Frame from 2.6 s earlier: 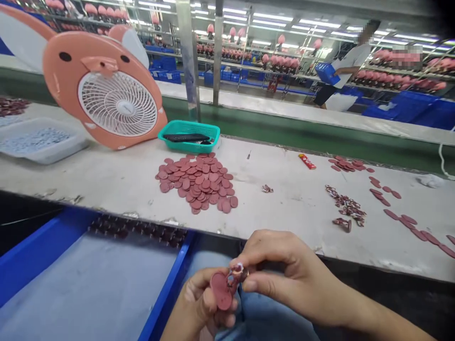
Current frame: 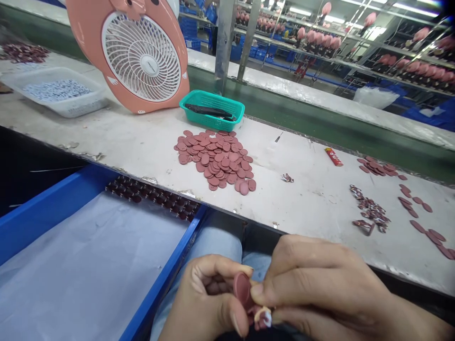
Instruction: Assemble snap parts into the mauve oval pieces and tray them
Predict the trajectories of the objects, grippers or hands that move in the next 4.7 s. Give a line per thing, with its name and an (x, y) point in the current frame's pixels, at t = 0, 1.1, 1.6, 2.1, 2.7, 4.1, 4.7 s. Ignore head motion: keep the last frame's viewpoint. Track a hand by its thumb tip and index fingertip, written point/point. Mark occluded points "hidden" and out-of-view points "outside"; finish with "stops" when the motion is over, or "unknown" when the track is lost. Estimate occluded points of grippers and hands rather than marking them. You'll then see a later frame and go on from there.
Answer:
mauve oval piece: (242, 290) (236, 274) (234, 269) (231, 264) (218, 221) (136, 201) hidden
small brown and white snap part: (261, 316) (248, 286) (243, 271) (238, 270) (216, 233) (133, 205) hidden
left hand: (252, 309)/(243, 276) (236, 270)/(241, 261) (232, 263)/(238, 262) (230, 260)/(235, 254) (217, 250)/(207, 238) (136, 200)/(131, 200) (249, 221)/(253, 198)
right hand: (271, 316)/(253, 306) (257, 293)/(245, 286) (253, 298)/(234, 248) (244, 276)/(233, 271) (232, 237)/(222, 227) (259, 206)/(252, 198) (262, 150)/(264, 148)

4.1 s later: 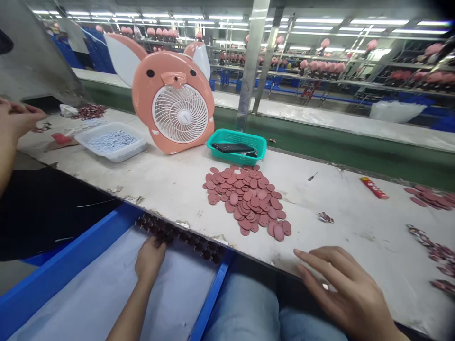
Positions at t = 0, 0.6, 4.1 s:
left hand: (163, 236)/(158, 236) (295, 279)/(296, 250) unknown
right hand: (306, 262)/(298, 251) (293, 187)/(293, 183) unknown

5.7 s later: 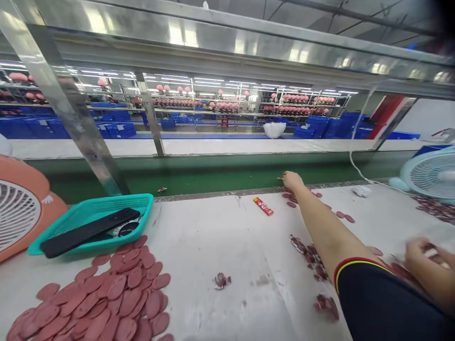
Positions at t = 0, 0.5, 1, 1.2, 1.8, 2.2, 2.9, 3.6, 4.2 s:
small brown and white snap part: (281, 178) (271, 169) outside hidden hidden hidden hidden hidden hidden

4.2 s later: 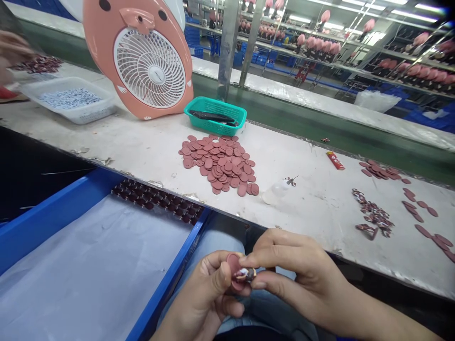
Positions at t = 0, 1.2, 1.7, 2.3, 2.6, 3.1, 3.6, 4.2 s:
clear needle-tip glue bottle: (276, 192) (276, 192) (276, 192) (276, 192) (276, 192) (276, 192) (289, 199) (272, 231)
mauve oval piece: (235, 271) (229, 249) (201, 222) (146, 211) (147, 209) (147, 206) hidden hidden
small brown and white snap part: (245, 275) (236, 254) (194, 233) (140, 216) (144, 214) (144, 208) hidden hidden
mauve oval piece: (242, 189) (242, 189) (242, 189) (242, 189) (242, 189) (242, 189) (239, 199) (244, 247)
left hand: (236, 260)/(242, 265) (221, 243)/(233, 240) (205, 233)/(197, 237) (148, 211)/(146, 212) (153, 212)/(148, 212) (149, 206)/(143, 206) (241, 224)/(250, 208) (254, 256)/(244, 235)
right hand: (254, 284)/(240, 271) (243, 258)/(234, 251) (208, 236)/(198, 228) (223, 241)/(216, 239) (232, 234)/(224, 233) (262, 223)/(262, 214) (280, 205)/(282, 196) (256, 238)/(251, 225)

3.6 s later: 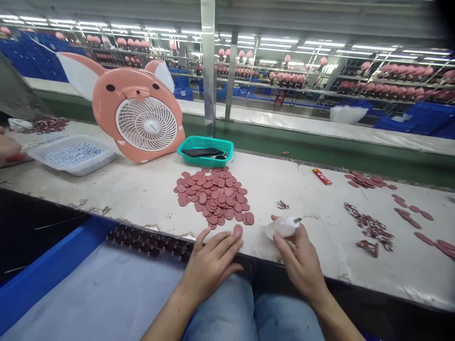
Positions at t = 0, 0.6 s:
clear needle-tip glue bottle: (284, 226) (271, 267)
mauve oval piece: (237, 231) (245, 290)
left hand: (242, 260)/(248, 241) (253, 302)/(243, 276)
right hand: (276, 234)/(278, 223) (254, 279)/(250, 261)

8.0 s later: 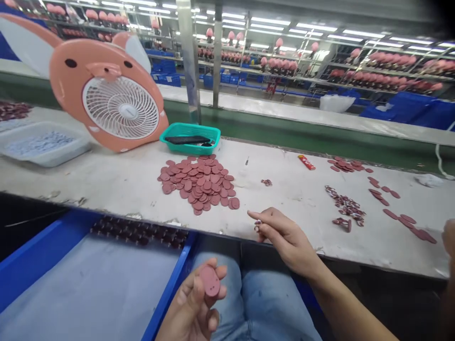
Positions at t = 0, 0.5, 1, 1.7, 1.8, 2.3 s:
small brown and white snap part: (259, 228) (226, 275) (219, 282) (218, 287) (218, 286) (219, 309)
right hand: (260, 225)/(246, 216) (228, 285)/(221, 277) (220, 288)/(214, 285) (222, 290)/(216, 293) (222, 292)/(216, 293) (228, 309)/(214, 308)

